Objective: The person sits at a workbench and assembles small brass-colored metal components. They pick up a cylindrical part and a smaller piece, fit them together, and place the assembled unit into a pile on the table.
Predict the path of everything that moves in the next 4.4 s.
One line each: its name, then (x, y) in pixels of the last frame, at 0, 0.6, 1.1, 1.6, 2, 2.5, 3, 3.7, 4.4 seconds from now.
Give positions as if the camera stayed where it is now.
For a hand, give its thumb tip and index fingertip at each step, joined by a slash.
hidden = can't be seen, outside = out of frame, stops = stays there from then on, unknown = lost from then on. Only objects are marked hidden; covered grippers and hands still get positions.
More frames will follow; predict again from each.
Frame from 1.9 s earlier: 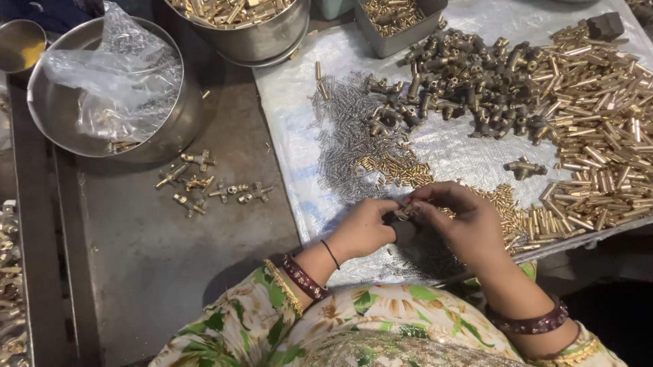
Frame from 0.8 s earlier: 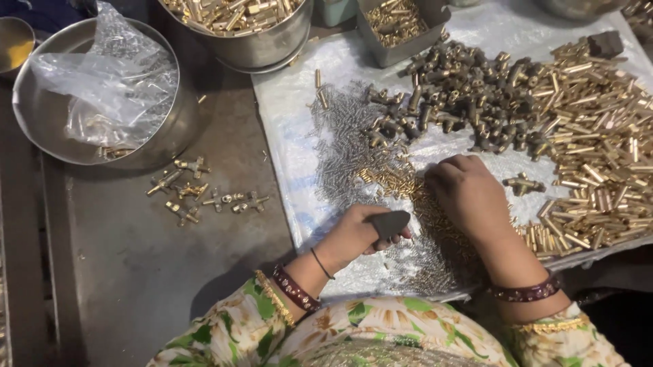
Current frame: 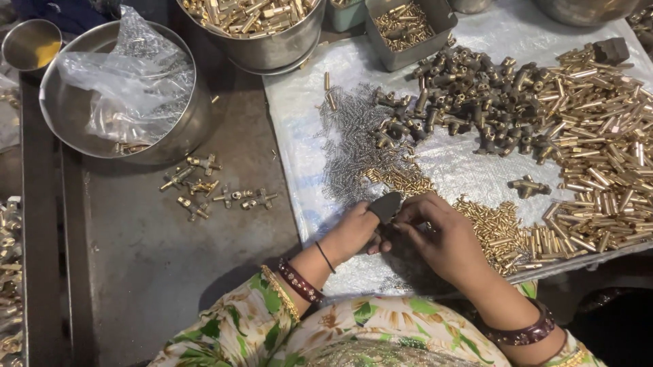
brass valve body: (529, 187) (522, 191) (397, 206) (405, 216) (398, 221) (404, 217) (404, 207) (408, 221) (402, 216)
brass cylindrical spindle: hidden hidden (533, 180) (533, 180) (533, 180) (533, 180) (533, 180) (533, 180) (512, 173)
left hand: (385, 207)/(393, 220) (391, 213)/(407, 225) (399, 217)/(409, 215) (402, 223)/(415, 212) (409, 238)/(420, 227) (401, 238)/(425, 228) (400, 226)/(413, 215) (398, 234)/(415, 209) (403, 232)/(423, 217)
right hand: (401, 230)/(406, 220) (510, 199)/(509, 185) (446, 204)/(448, 173) (447, 209)/(443, 197) (448, 177)/(444, 163) (436, 184)/(445, 173) (426, 222)/(428, 206) (423, 223)/(420, 206) (507, 180)/(516, 176)

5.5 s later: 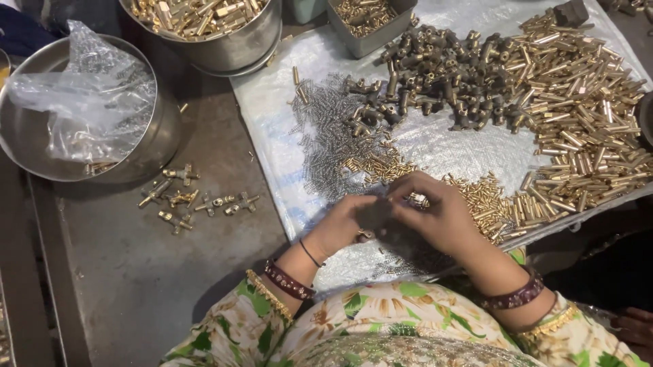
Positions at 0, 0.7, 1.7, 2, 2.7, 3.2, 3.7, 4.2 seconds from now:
brass valve body: (375, 212) (363, 213) (362, 206) (360, 208) (359, 217) (349, 223) hidden hidden
brass valve body: hidden hidden hidden hidden hidden (456, 118) (363, 186) (371, 189)
left hand: (381, 217)/(394, 216) (365, 185)/(377, 211) (356, 180)/(372, 206) (356, 182)/(370, 197) (364, 196)/(373, 208) (362, 199)/(372, 211) (377, 204)/(372, 176) (364, 208)/(374, 179)
right hand: (389, 208)/(392, 199) (461, 167)/(471, 162) (400, 191)/(400, 179) (373, 206)/(372, 193) (380, 218)/(381, 209) (446, 131)/(454, 113) (406, 205)/(402, 192) (388, 197)/(386, 180)

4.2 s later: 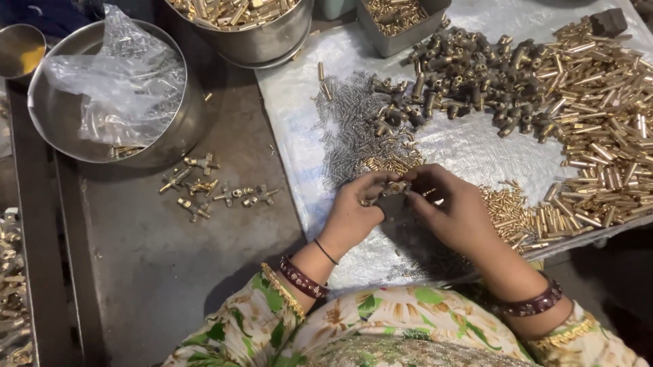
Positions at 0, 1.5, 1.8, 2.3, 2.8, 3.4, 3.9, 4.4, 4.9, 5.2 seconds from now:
brass valve body: (395, 189) (388, 192) (383, 187) (379, 188) (375, 187) (372, 194) (396, 164) (389, 175) (392, 214) (378, 207)
brass cylindrical spindle: hidden hidden hidden hidden hidden (519, 145) (421, 139) (420, 157) (418, 201) (395, 198)
left hand: (386, 208)/(398, 180) (376, 191)/(396, 179) (390, 198)/(400, 191) (387, 196)/(401, 179) (386, 199)/(401, 190) (380, 203)/(393, 199) (397, 172)/(408, 153) (398, 186)/(406, 173) (407, 227)/(411, 209) (393, 220)/(397, 208)
right hand: (413, 198)/(412, 180) (500, 146)/(503, 136) (557, 157)/(565, 154) (539, 157)/(554, 156) (542, 147)/(554, 143) (525, 146)/(532, 143) (429, 134)/(434, 121) (431, 165)/(429, 146) (435, 202)/(433, 182) (415, 198)/(412, 181)

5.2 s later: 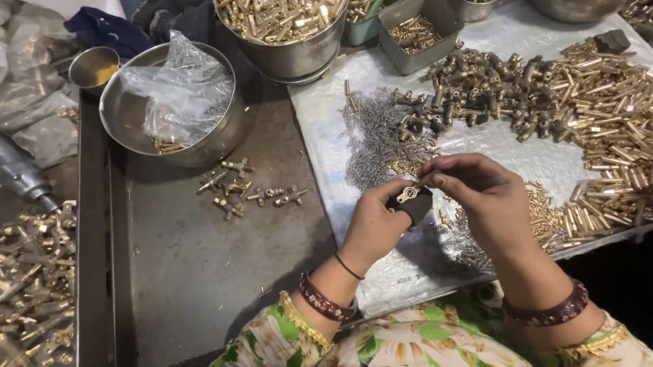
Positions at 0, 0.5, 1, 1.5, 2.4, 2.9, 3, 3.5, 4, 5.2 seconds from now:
brass valve body: (408, 194) (409, 201) (417, 200) (407, 209) (399, 200) (397, 203) (397, 203) (403, 202) (408, 212) (406, 212)
left hand: (423, 205)/(426, 196) (418, 212)/(423, 201) (413, 216)/(428, 199) (409, 195)/(422, 198) (394, 182)/(410, 197) (396, 177)/(409, 187) (396, 179)/(407, 188) (401, 185)/(408, 195) (409, 185)/(423, 201) (414, 190)/(425, 204)
right hand: (444, 179)/(440, 164) (438, 184)/(429, 168) (436, 190)/(431, 180) (454, 192)/(452, 175) (426, 196)/(428, 187) (416, 199)/(419, 188) (415, 200)/(418, 189) (419, 205)/(423, 193) (421, 200)/(421, 196) (445, 193)/(447, 186)

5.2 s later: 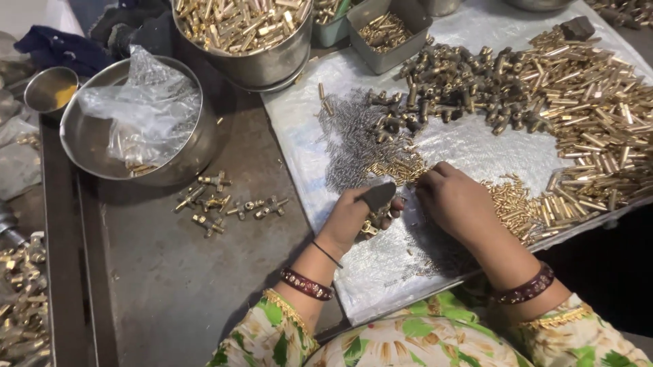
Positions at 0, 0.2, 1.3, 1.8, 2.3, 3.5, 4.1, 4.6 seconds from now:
brass valve body: (381, 215) (379, 212) (373, 203) (374, 206) (345, 195) hidden hidden hidden
left hand: (386, 193)/(398, 206) (382, 190)/(396, 198) (370, 184)/(384, 187) (373, 186)/(383, 194) (343, 174)/(359, 186) (380, 197)/(399, 190) (384, 222)/(398, 201) (394, 226)/(413, 205)
right hand: (418, 192)/(420, 185) (425, 191)/(423, 182) (383, 209)/(385, 194) (386, 209)/(387, 195) (474, 130)/(479, 125) (417, 175)/(421, 160) (411, 185)/(406, 161) (404, 201)/(407, 196)

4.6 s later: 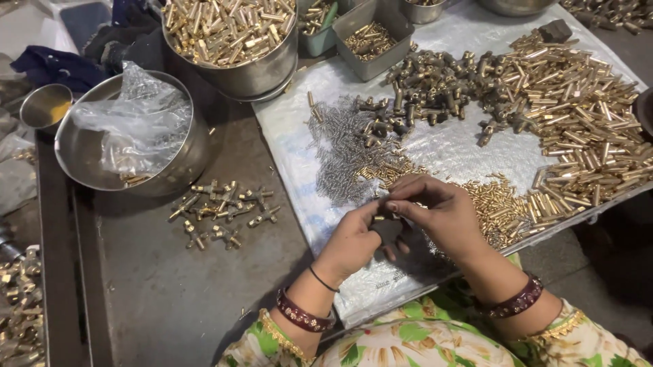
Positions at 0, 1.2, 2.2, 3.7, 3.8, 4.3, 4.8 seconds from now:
brass valve body: (386, 214) (384, 213) (383, 231) (390, 172) (387, 172) (381, 164) (387, 176)
brass cylindrical spindle: hidden (402, 191) (391, 215) hidden hidden hidden hidden
left hand: (386, 231)/(404, 210) (384, 234)/(386, 210) (379, 214)/(394, 227) (381, 139)/(402, 168) (377, 137)/(397, 166) (365, 137)/(389, 163) (373, 148)/(397, 175)
right hand: (394, 207)/(397, 201) (416, 194)/(408, 182) (398, 225)/(393, 197) (420, 160)/(415, 148) (414, 159)/(411, 148) (401, 168)/(402, 157) (412, 172)/(409, 162)

